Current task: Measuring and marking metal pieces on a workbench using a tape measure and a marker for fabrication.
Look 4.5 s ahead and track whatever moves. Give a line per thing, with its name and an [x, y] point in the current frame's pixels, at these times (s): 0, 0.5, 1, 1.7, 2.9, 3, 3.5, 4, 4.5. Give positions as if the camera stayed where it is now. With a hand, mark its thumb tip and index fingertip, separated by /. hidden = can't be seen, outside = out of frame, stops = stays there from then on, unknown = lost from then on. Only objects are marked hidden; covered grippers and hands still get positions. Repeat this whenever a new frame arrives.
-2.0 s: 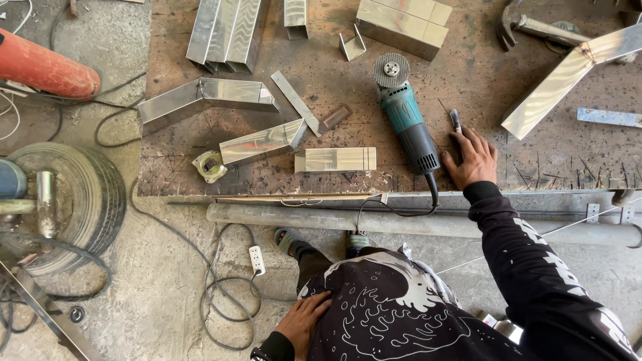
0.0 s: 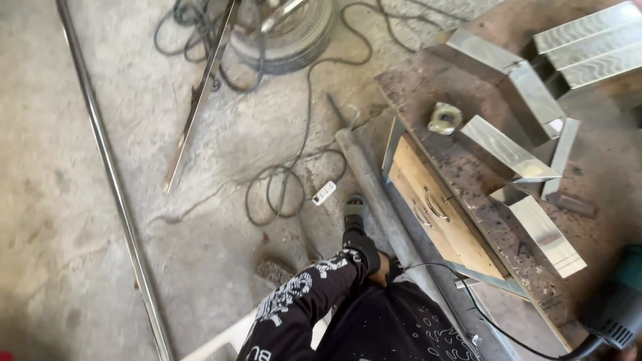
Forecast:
yellow tape measure: [444, 118] [444, 118] [444, 118] [444, 118] [491, 281] [503, 294] [512, 305] [519, 290] [489, 301]
short steel tube with marked lines: [542, 231] [542, 231] [542, 231] [518, 233] [506, 218] stops
left hand: [395, 284]/[391, 278] [372, 268]/[374, 262] [525, 238]/[553, 225] [501, 233]/[532, 219] [492, 313]/[509, 272] [504, 327]/[508, 284] [549, 308]/[552, 299] [527, 312]/[557, 299] [519, 289]/[535, 304]

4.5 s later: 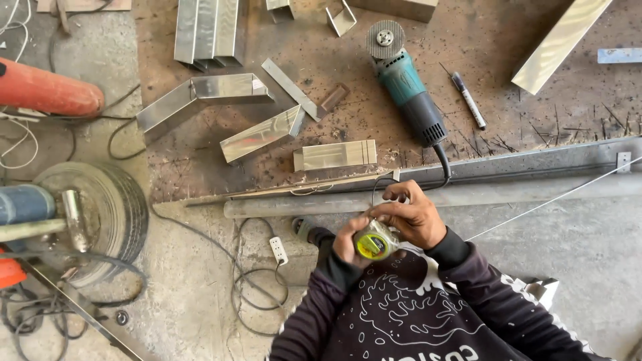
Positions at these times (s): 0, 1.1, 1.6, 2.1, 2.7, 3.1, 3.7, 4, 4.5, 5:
yellow tape measure: [373, 243] [345, 161] stops
left hand: [366, 220]/[390, 204] [319, 159]/[311, 165] stops
right hand: [381, 214]/[375, 210] [389, 163]/[393, 147] [395, 157]/[391, 153] stops

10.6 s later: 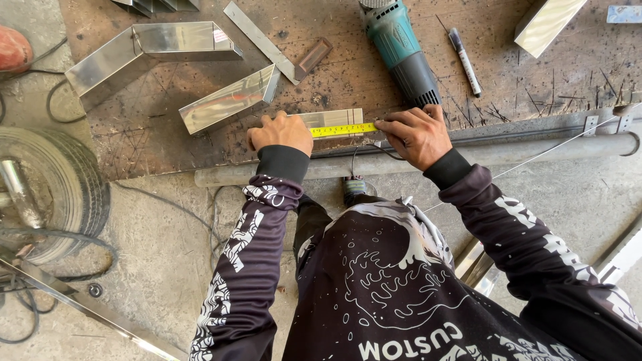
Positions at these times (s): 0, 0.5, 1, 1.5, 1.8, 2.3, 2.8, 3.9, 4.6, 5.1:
yellow tape measure: [333, 130] [334, 130] [333, 130] [329, 177] [320, 257] [312, 336] [295, 280] hidden [282, 267] [390, 226]
short steel tube with marked lines: [324, 119] [324, 119] [324, 119] [324, 119] [324, 119] [295, 113] [308, 114] [309, 138] [309, 138] [316, 114]
left hand: [298, 129]/[295, 138] [298, 129]/[294, 136] [301, 130]/[295, 136] [308, 181]/[302, 192] [302, 257]/[284, 249] [318, 309]/[314, 315] [299, 278]/[292, 269] [235, 309]/[247, 296] [293, 286]/[292, 251] [332, 138]/[300, 110]
right hand: [385, 130]/[380, 129] [384, 129]/[381, 128] [385, 130]/[381, 128] [416, 143]/[410, 126] [370, 144]/[368, 126] [308, 146]/[315, 120] [325, 142]/[327, 119] [324, 135]/[348, 125] [339, 243]/[327, 224] [397, 205]/[385, 207]

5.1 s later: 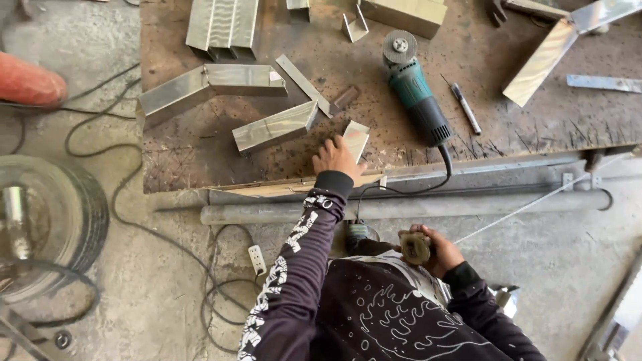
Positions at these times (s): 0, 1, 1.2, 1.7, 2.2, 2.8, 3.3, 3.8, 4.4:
yellow tape measure: [415, 247] [381, 238] [394, 273] [371, 319] [382, 231] [338, 222] [387, 230] [403, 233] [404, 213]
short steel tube with marked lines: [352, 143] [197, 147] [204, 143] [209, 130] [311, 178] [322, 162] stops
left hand: [366, 163]/[338, 140] [199, 154]/[181, 131] [195, 141]/[193, 128] [198, 148]/[195, 122] [296, 189]/[313, 163] [326, 218]/[325, 210] [288, 174]/[285, 166] [263, 151]/[265, 141] [272, 147]/[276, 140]
right hand: [421, 226]/[409, 230] [391, 221]/[389, 222] [400, 256]/[402, 258] [373, 312]/[371, 310] [383, 233]/[391, 215] [324, 231]/[338, 204] [404, 244]/[406, 236] [417, 241]/[420, 235] [418, 220]/[420, 213]

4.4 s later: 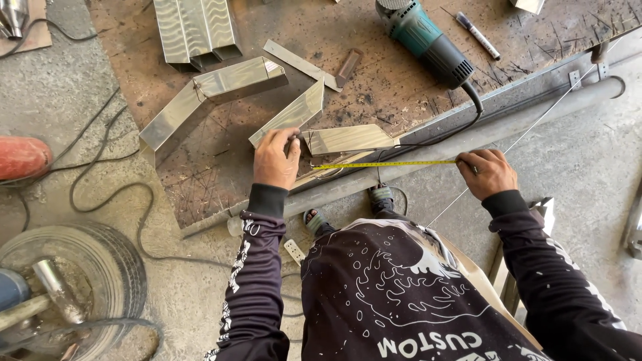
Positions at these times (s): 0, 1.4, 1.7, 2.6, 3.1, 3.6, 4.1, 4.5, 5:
yellow tape measure: [443, 162] [441, 144] [443, 144] [442, 143] [442, 143] [446, 197] [462, 150] [431, 129] [430, 119]
short steel tube with marked lines: [348, 139] [354, 137] [354, 136] [354, 137] [354, 136] [355, 138] [347, 155] [340, 135] [340, 137]
left hand: [295, 140]/[298, 131] [348, 147]/[356, 137] [347, 146]/[355, 137] [345, 144]/[355, 136] [343, 146]/[356, 137] [347, 145]/[357, 125] [356, 167]/[366, 164] [344, 157]/[354, 145] [341, 159]/[351, 141]
right hand: [460, 165]/[460, 157] [464, 146]/[462, 137] [462, 145]/[461, 137] [462, 144]/[461, 136] [462, 144]/[461, 136] [465, 199]/[462, 193] [484, 153]/[482, 155] [456, 125]/[457, 124] [453, 114]/[456, 110]

